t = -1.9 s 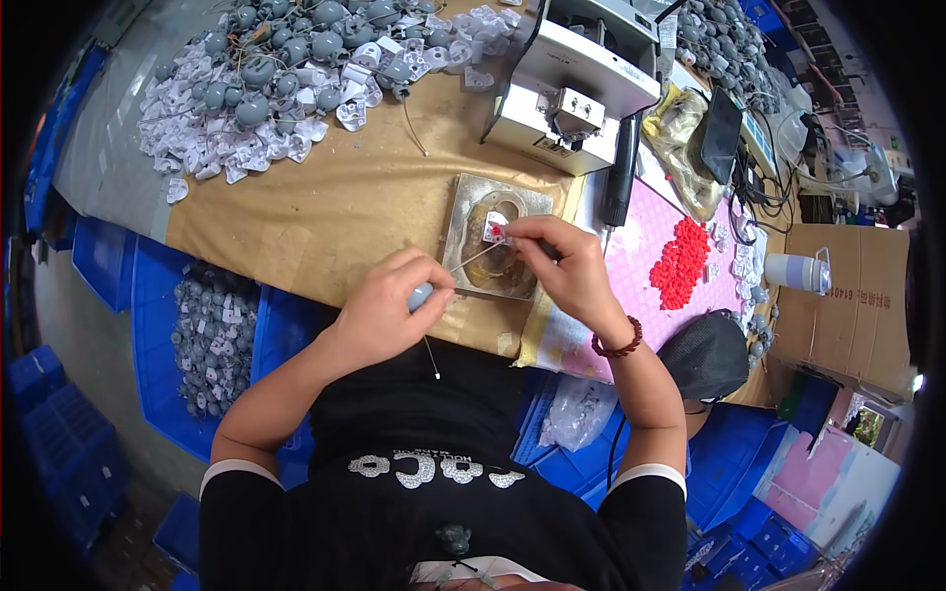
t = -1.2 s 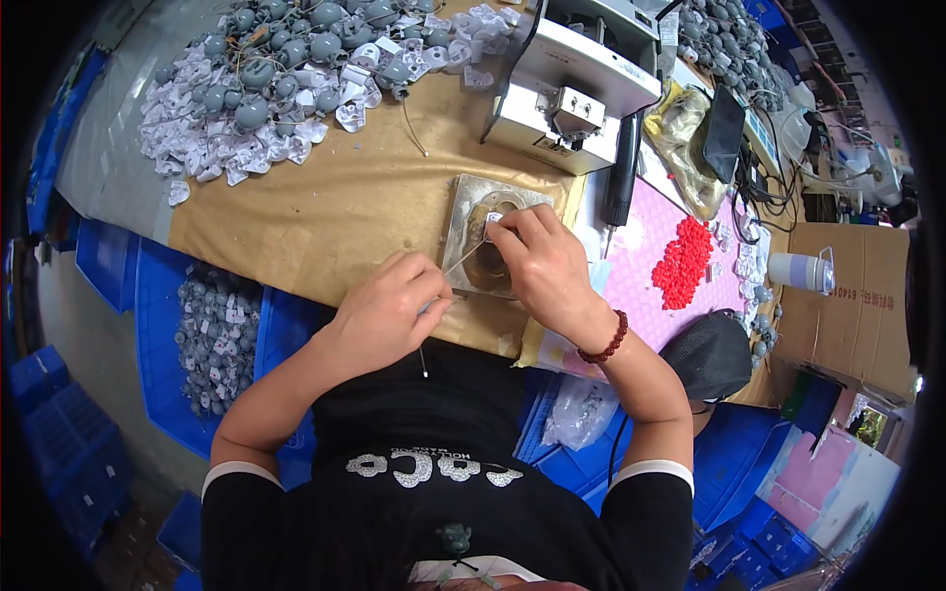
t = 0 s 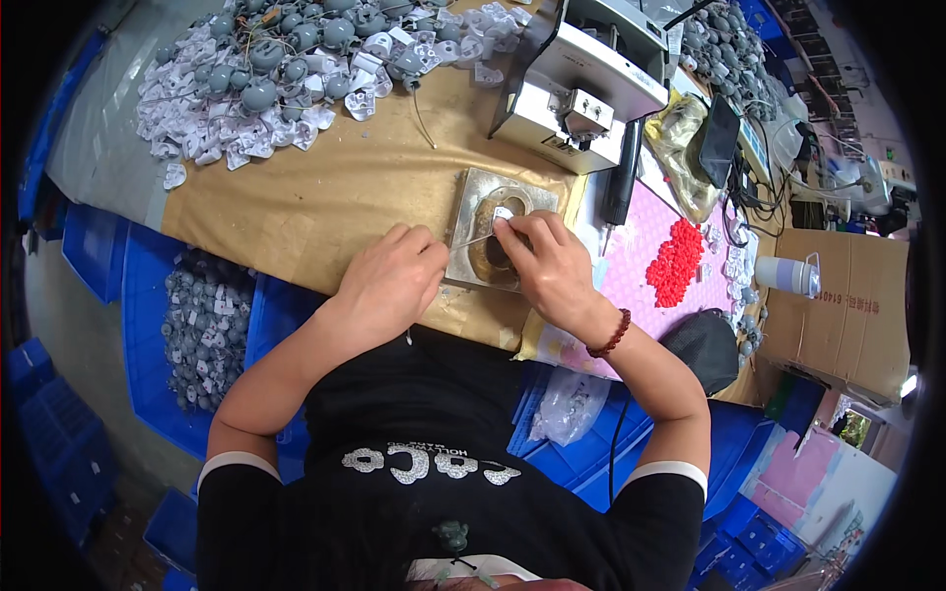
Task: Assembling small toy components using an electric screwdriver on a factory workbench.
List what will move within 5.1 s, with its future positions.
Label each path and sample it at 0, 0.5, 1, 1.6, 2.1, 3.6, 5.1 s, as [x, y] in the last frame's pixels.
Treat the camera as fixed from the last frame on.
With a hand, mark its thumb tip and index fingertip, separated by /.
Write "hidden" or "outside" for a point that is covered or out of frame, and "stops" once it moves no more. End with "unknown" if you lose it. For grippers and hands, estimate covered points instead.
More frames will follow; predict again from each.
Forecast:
small grey ball part: hidden [541, 243] [570, 236] [518, 210] [516, 207] [514, 218] [523, 212]
black electric screwdriver: [624, 173] [624, 173] [624, 173] [624, 173] [624, 173] [683, 155] [645, 160]
left hand: [431, 280]/[435, 267] [489, 279]/[502, 230] [493, 244]/[498, 230] [494, 242]/[497, 236] [497, 232]/[508, 205] [499, 233]/[509, 207] [502, 234]/[514, 201]
right hand: [519, 259]/[500, 224] [524, 251]/[526, 226] [557, 250]/[559, 217] [513, 221]/[528, 212] [614, 164]/[629, 147] [564, 168]/[632, 95] [635, 172]/[652, 154]

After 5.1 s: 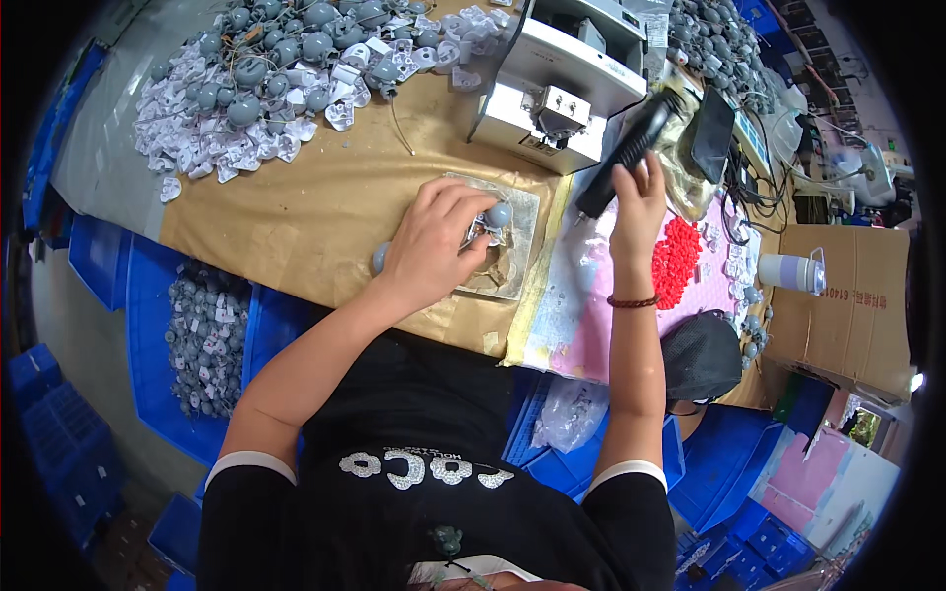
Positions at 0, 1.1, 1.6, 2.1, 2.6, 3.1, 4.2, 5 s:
white plastic housing: hidden hidden hidden [337, 170] [495, 242] [476, 219] [483, 229] [483, 229]
small red plastic piece: hidden hidden hidden hidden [628, 219] hidden [480, 229] [480, 229]
grey toy ball with string: hidden hidden hidden hidden hidden hidden [468, 85] [404, 252]
left hand: [480, 238]/[490, 204] [228, 379]/[234, 347] [280, 167]/[274, 145] [323, 182]/[325, 162] [473, 253]/[487, 233] [462, 220]/[475, 174] [473, 135]/[511, 48] [422, 276]/[436, 258]
right hand: [619, 168]/[637, 149] [641, 231]/[637, 225] [668, 282]/[677, 260] [641, 252]/[634, 235] [635, 210]/[631, 197] [484, 243]/[487, 232] [539, 206]/[575, 144] [523, 260]/[504, 241]

